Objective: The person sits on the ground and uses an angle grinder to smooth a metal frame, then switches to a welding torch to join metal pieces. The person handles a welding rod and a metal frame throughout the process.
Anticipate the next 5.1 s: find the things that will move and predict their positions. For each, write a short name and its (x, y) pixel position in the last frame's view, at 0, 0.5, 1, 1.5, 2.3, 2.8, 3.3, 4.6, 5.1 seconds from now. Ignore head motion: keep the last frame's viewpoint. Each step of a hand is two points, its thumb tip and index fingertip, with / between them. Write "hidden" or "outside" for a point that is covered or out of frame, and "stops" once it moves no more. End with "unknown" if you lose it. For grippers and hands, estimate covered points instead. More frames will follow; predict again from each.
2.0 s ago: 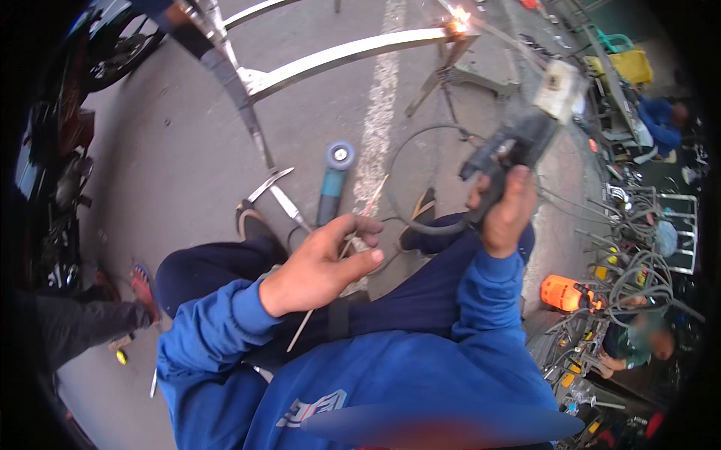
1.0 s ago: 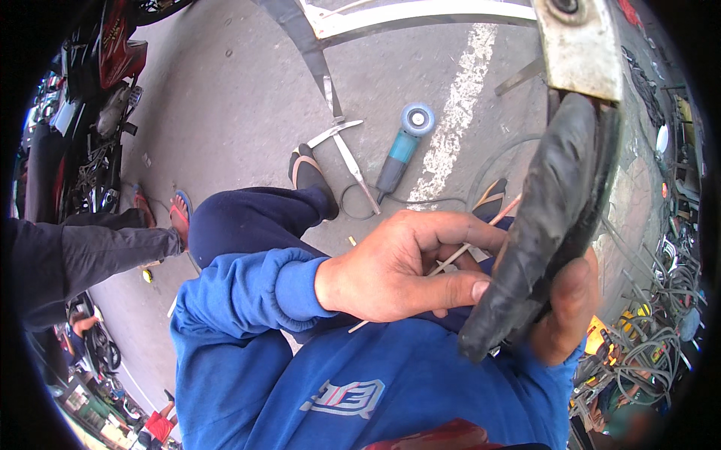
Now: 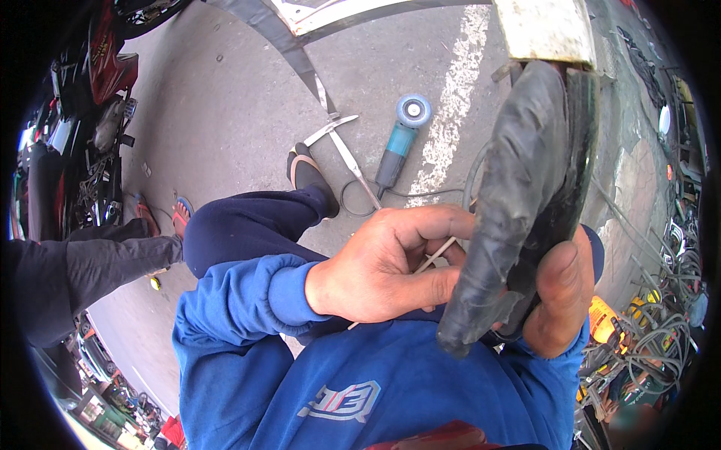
black taped electrode holder: (539, 157) (526, 157) (556, 190) (523, 194) (509, 193) (507, 191) (522, 192) (511, 190) (517, 192)
thin welding rod: (435, 255) (434, 251) (435, 243) (422, 252) (418, 254) (413, 258) hidden (415, 250) (417, 251)
left hand: (473, 282)/(495, 236) (461, 283)/(496, 236) (459, 293)/(481, 236) (455, 291)/(485, 241) (452, 286)/(479, 247) (450, 280)/(476, 246) (450, 283)/(476, 239) (444, 283)/(471, 248) (447, 284)/(473, 237)
right hand: (587, 247)/(490, 171) (568, 248)/(484, 181) (552, 292)/(500, 201) (518, 288)/(482, 190) (513, 281)/(464, 193) (499, 289)/(463, 198) (510, 287)/(478, 181) (502, 285)/(468, 186) (532, 271)/(465, 216)

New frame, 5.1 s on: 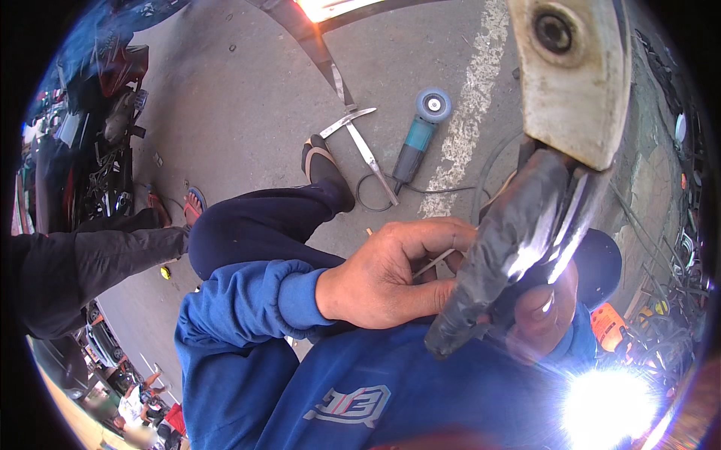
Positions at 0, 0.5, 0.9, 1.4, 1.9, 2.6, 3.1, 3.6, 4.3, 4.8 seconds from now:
black taped electrode holder: (543, 208) (538, 205) (562, 215) (544, 207) (538, 204) (545, 206) (533, 205) (528, 203) (527, 215) (519, 225)
left hand: (465, 297)/(493, 249) (467, 296)/(495, 260) (469, 297)/(496, 256) (471, 299)/(496, 257) (471, 295)/(498, 259) (468, 299)/(492, 250) (467, 298)/(492, 257) (464, 294)/(489, 256) (458, 296)/(489, 259) (464, 291)/(485, 264)
right hand: (556, 300)/(489, 229) (522, 297)/(484, 199) (524, 298)/(508, 203) (518, 302)/(496, 198) (514, 301)/(491, 215) (517, 298)/(493, 205) (535, 288)/(484, 213) (516, 297)/(479, 215) (509, 308)/(477, 202) (523, 296)/(472, 237)

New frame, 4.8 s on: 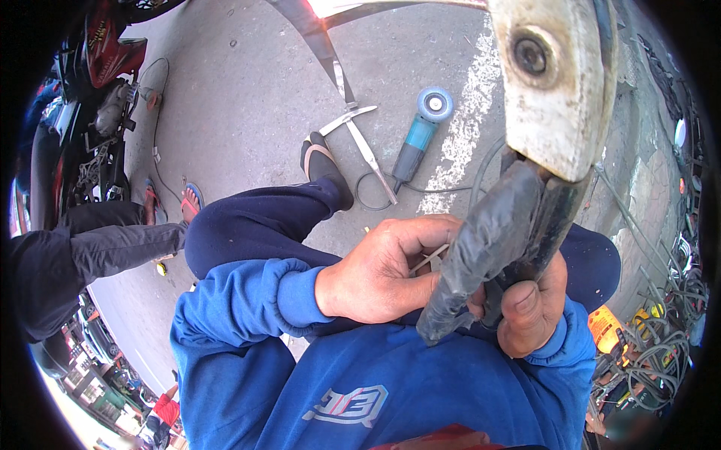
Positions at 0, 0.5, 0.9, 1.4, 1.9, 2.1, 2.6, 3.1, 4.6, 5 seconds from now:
black taped electrode holder: (527, 211) (534, 242) (551, 254) (530, 243) (508, 224) (507, 215) (510, 216) (512, 223) (518, 233) (519, 233)
thin welding rod: (431, 256) (459, 276) (462, 275) (452, 275) (433, 259) (430, 254) (426, 249) (438, 261) (441, 270) (444, 271)
left hand: (460, 287)/(486, 258) (486, 304)/(507, 273) (484, 299)/(502, 266) (478, 297)/(498, 267) (463, 283)/(480, 250) (463, 275)/(480, 241) (458, 270)/(477, 235) (467, 282)/(483, 255) (469, 297)/(488, 271) (469, 294)/(489, 269)
right hand: (536, 293)/(472, 225) (522, 304)/(498, 230) (522, 317)/(505, 235) (521, 315)/(491, 244) (511, 296)/(471, 238) (506, 283)/(467, 235) (490, 290)/(470, 213) (506, 288)/(476, 228) (497, 298)/(483, 225) (493, 298)/(483, 225)

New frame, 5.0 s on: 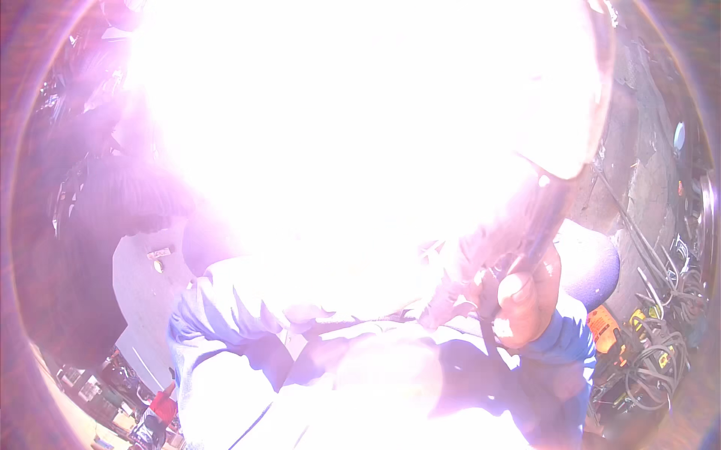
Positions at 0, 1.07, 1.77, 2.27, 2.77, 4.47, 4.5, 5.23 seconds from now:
black taped electrode holder: (520, 208) (531, 207) (544, 213) (538, 199) (557, 212) (516, 105) (513, 104) (673, 107)
thin welding rod: (433, 253) (440, 256) (445, 253) (446, 248) (451, 241) (417, 176) (417, 176) (395, 185)
left hand: (462, 280)/(486, 252) (478, 281)/(496, 251) (484, 273)/(506, 231) (486, 266)/(508, 228) (482, 267)/(503, 217) (466, 190)/(485, 156) (466, 188)/(485, 157) (451, 184)/(452, 148)
right hand: (492, 285)/(478, 201) (511, 287)/(487, 212) (513, 289)/(493, 199) (515, 278)/(489, 200) (515, 289)/(499, 198) (501, 221)/(473, 124) (503, 221)/(473, 123) (630, 112)/(625, 104)

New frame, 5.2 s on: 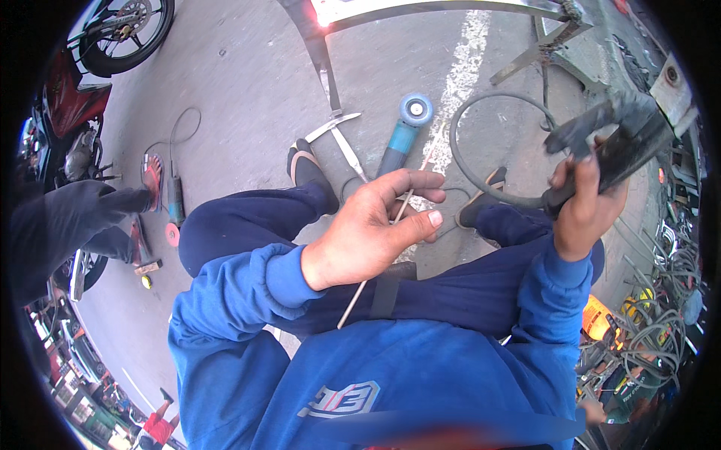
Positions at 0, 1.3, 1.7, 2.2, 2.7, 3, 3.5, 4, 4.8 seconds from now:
black taped electrode holder: (625, 141) (475, 124) stops
thin welding rod: (394, 223) (218, 152) (205, 185) (132, 262) (159, 154) (174, 149) (174, 157) (166, 162) (174, 163)
steel chipping hammer: (347, 152) (347, 152) (346, 144) (375, 156) (343, 148) (409, 115) (392, 106) (364, 118) (378, 115)
left hand: (438, 222)/(438, 189) (232, 226)/(217, 127) (288, 260)/(242, 179) (237, 284)/(187, 224) (213, 127)/(188, 76) (231, 121)/(209, 71) (225, 129)/(204, 76) (210, 140)/(190, 82) (210, 137)/(196, 79)
right hand: (583, 151)/(583, 138) (434, 135)/(437, 121) (361, 181)/(363, 164) (421, 177)/(430, 166) (400, 120)/(411, 127) (394, 110)/(401, 121) (381, 111)/(389, 124) stops

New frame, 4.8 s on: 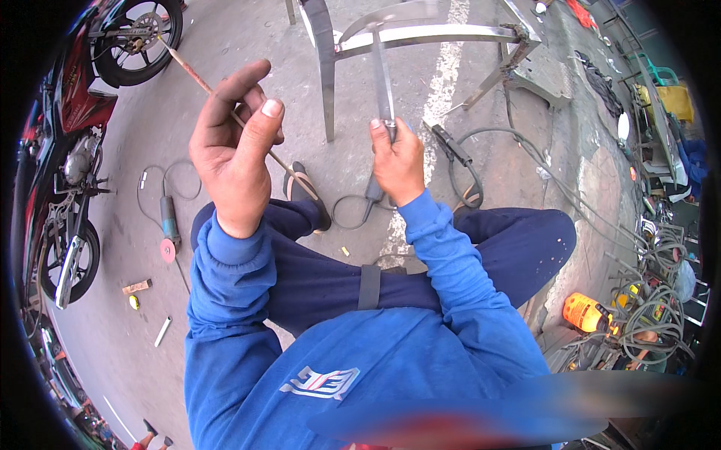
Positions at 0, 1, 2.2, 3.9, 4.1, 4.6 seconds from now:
thin welding rod: (237, 117) (259, 120) (266, 118) (288, 115) (290, 115) (294, 113)
steel chipping hammer: (383, 80) (379, 76) (400, 73) (371, 74) (399, 72) (394, 74)
left hand: (272, 100)/(263, 66) (289, 112)/(272, 65) (300, 113)/(278, 66) (327, 115)/(295, 62) (330, 115)/(296, 65) (335, 116)/(301, 65)
right hand: (374, 122)/(379, 134) (371, 119)/(373, 129) (374, 121)/(373, 139) (360, 120)/(361, 131) stops

